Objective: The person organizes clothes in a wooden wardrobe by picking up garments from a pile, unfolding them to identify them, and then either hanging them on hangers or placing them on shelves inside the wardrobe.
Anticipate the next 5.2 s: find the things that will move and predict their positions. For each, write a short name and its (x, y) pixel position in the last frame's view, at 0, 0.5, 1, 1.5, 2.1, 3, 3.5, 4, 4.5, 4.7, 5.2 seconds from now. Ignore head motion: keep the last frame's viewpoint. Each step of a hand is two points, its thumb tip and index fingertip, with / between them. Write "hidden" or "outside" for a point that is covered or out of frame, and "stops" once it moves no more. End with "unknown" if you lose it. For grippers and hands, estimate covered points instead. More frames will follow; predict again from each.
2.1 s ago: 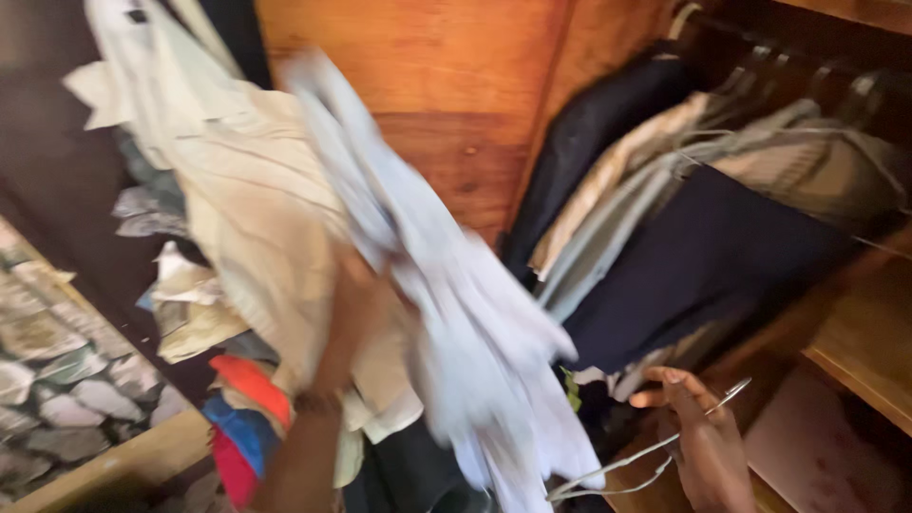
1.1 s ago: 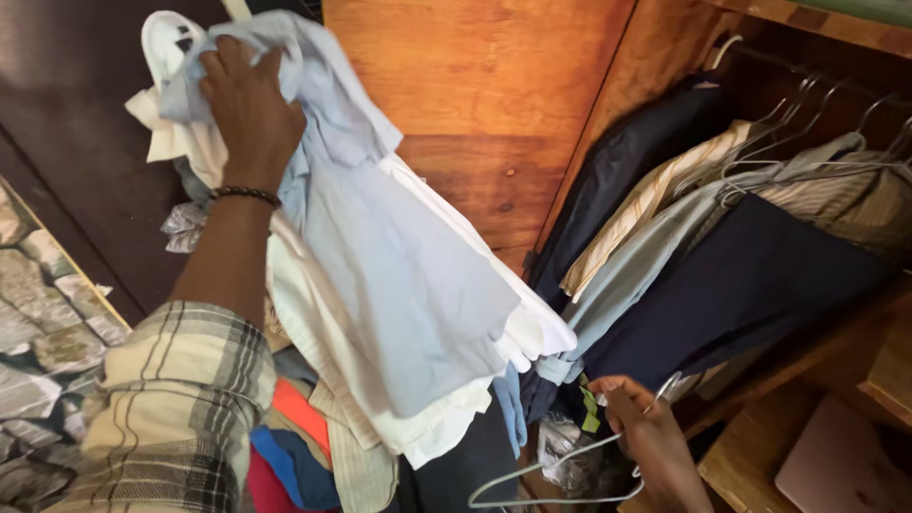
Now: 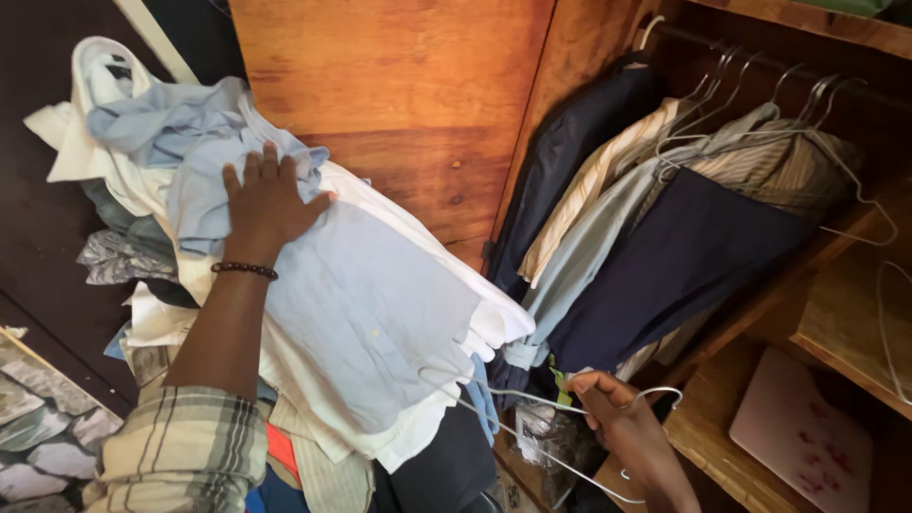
light blue short-sleeved shirt: (328, 271) (345, 310) stops
white wire hanger: (556, 423) (600, 431) (623, 453) (660, 448) (734, 443) (808, 368) outside outside outside outside outside
left hand: (330, 198)/(287, 159) (499, 321)/(497, 304) (502, 366)/(503, 382) (542, 350)/(547, 359) (576, 414)/(587, 435) outside/(771, 466) (673, 458)/(674, 448) (691, 457)/(687, 456) (764, 464)/(757, 467) (761, 457)/(751, 458) (725, 437)/(720, 436)
right hand: (583, 386)/(566, 398) (593, 406)/(587, 408) (657, 491)/(647, 489) outside (864, 480)/(857, 456) (753, 497)/(758, 452) outside/(902, 482) outside outside outside (905, 415)/outside

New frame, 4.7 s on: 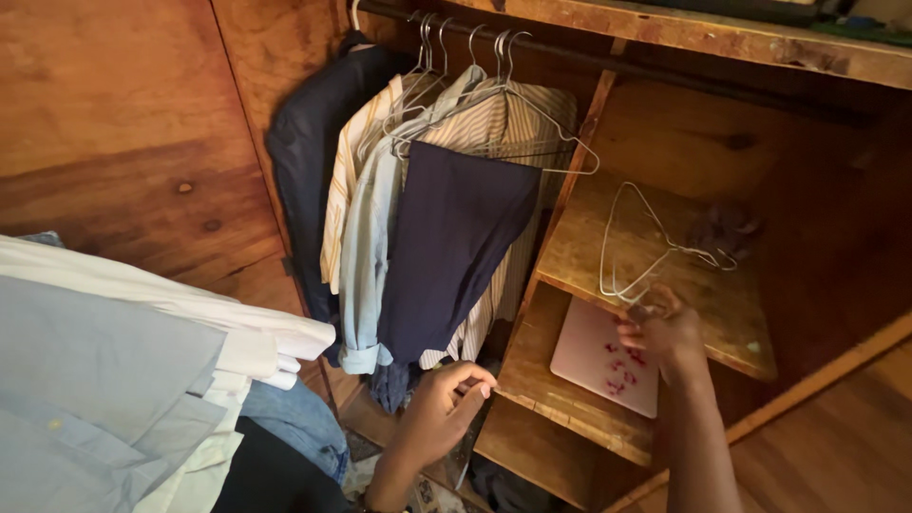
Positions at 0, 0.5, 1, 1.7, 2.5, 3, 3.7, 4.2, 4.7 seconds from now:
navy trousers: (456, 239) (456, 239) (456, 239) (456, 239) (453, 245) (433, 220) (428, 243) (414, 310) (394, 393)
white wire hanger: (499, 127) (499, 127) (499, 127) (499, 127) (499, 126) (474, 105) (475, 118) (462, 207) (430, 286)
left hand: (490, 385)/(490, 386) (478, 372)/(479, 371) (405, 221)/(407, 214) (408, 150)/(401, 141) (389, 114)/(403, 124) (364, 53)/(380, 59) (335, 100)/(363, 112) (302, 200)/(337, 211) (289, 337)/(334, 333)
right hand: (632, 306)/(645, 286) (615, 297)/(628, 296) (606, 329)/(612, 317) (568, 359)/(569, 350) (568, 365)/(570, 358) (582, 371)/(584, 363) (572, 366)/(573, 357) (513, 351)/(504, 343) (388, 318)/(404, 271)

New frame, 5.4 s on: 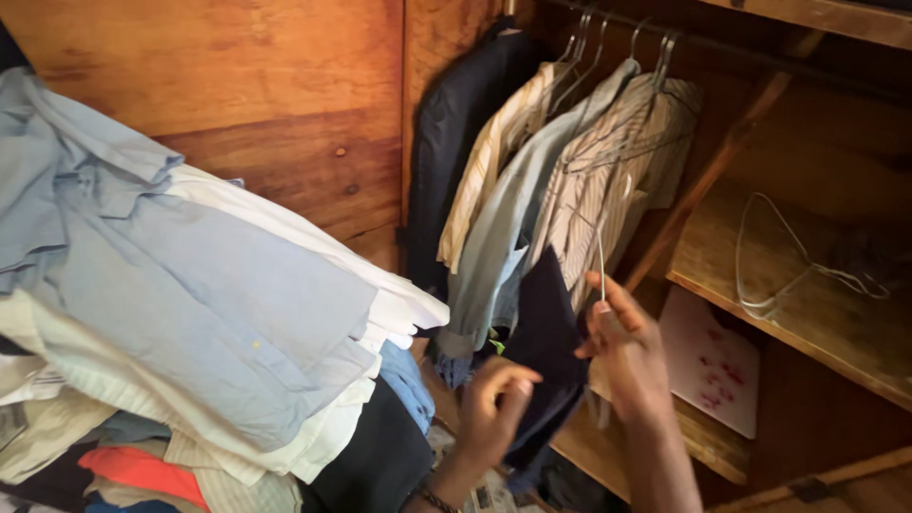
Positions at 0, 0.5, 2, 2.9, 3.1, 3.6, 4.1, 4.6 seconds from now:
navy trousers: (544, 349) (572, 372) (554, 403) (583, 398) (575, 405) (551, 401) (536, 378) (529, 310)
white wire hanger: (598, 278) (623, 272) (632, 303) (639, 286) (644, 287) (599, 340) (628, 339) (590, 384)
left hand: (526, 382)/(534, 378) (532, 326)/(516, 293) (546, 320)/(526, 311) (597, 382)/(609, 352) (597, 349)/(618, 330) (581, 322)/(581, 311) (543, 276)/(550, 258) (501, 241)/(505, 230)
right hand: (599, 303)/(588, 275) (678, 311)/(654, 285) (689, 352)/(671, 321) (683, 314)/(665, 294) (686, 318)/(673, 295) (630, 358)/(624, 325) (658, 367)/(662, 334) (601, 399)/(604, 371)

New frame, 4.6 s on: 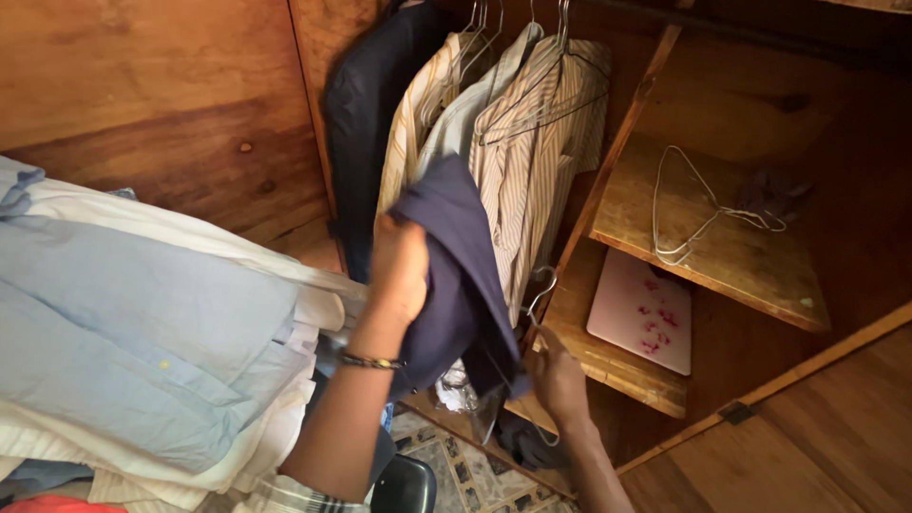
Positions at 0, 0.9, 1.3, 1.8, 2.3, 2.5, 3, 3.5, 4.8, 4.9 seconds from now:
navy trousers: (456, 278) (399, 283) (458, 343) (476, 317) (461, 308) (462, 312) (471, 325) (461, 335) (473, 402) (468, 405)
white wire hanger: (530, 342) (534, 269) (521, 286) (514, 307) (509, 287) (548, 282) (745, 234) (698, 210) (688, 212) (688, 212)
left hand: (415, 212)/(419, 200) (360, 235)/(372, 221) (425, 264)/(444, 242) (446, 279)/(456, 268) (433, 264)/(438, 250) (430, 259)/(440, 240) (430, 270)/(451, 249) (425, 283)/(447, 261) (477, 333)/(478, 316) (469, 334)/(458, 321)
right hand: (540, 354)/(540, 328) (596, 312)/(587, 278) (565, 329)/(566, 294) (564, 351)/(559, 318) (558, 411)/(543, 406) (581, 394)/(561, 406) (729, 322)/(698, 317) (703, 248)/(688, 245) (488, 359)/(477, 290) (491, 353)/(471, 296)

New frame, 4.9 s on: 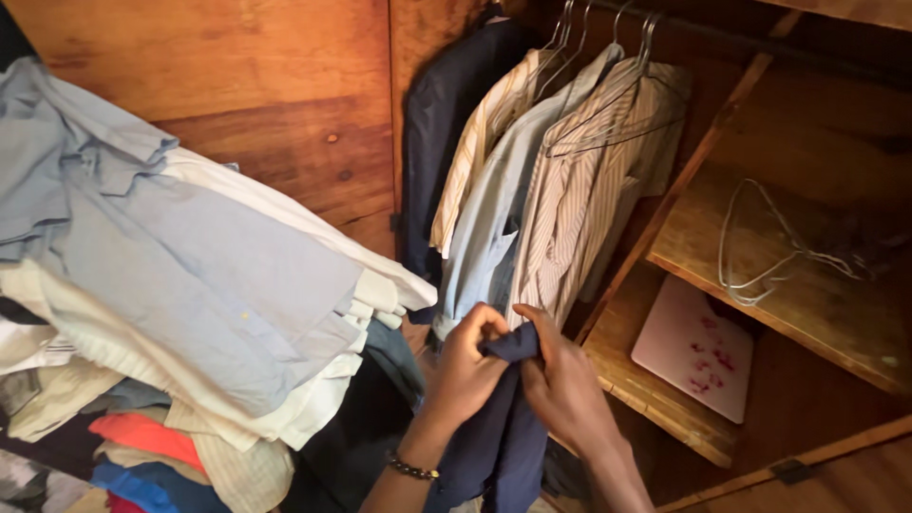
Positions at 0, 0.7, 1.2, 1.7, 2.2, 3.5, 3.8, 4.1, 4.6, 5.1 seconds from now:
navy trousers: (506, 413) (507, 374) (489, 319) (498, 392) (512, 370) (585, 377) (562, 366) (544, 365) (537, 314) (356, 185)
left hand: (516, 344)/(507, 330) (391, 392)/(378, 377) (417, 235)/(405, 220) (546, 318)/(553, 294) (517, 348)/(500, 300) (424, 286)/(454, 287) (546, 343)/(558, 357) (554, 368)/(552, 332) (508, 319)/(496, 286) (91, 123)/(100, 83)
right hand: (535, 366)/(523, 307) (590, 297)/(589, 293) (577, 377)/(582, 364) (528, 348)/(529, 316) (505, 373)/(508, 340) (768, 348)/(748, 320) (628, 358)/(623, 344) (585, 390)/(566, 358) (507, 444)/(551, 381) (451, 349)/(445, 317)

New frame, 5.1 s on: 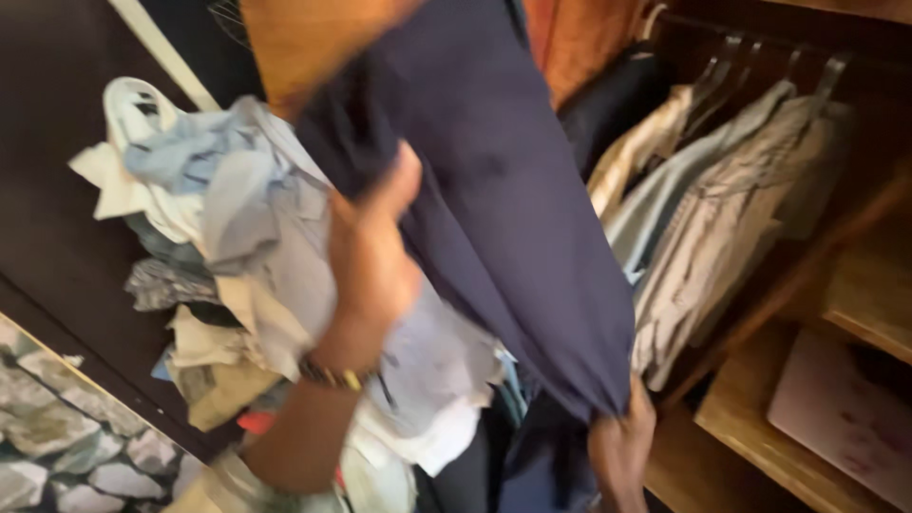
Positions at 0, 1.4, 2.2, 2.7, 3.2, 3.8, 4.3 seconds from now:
navy trousers: (492, 214) (384, 239) (394, 236) (399, 262) stops
left hand: (399, 160)/(394, 126) (270, 166)/(268, 169) (315, 186)/(268, 167) (325, 233)/(314, 210) (567, 453)/(570, 445) outside outside/(722, 509)
right hand: (608, 391)/(604, 358) (367, 266)/(387, 228) (416, 297)/(437, 265) (466, 335)/(474, 311) (615, 478)/(605, 461) outside outside

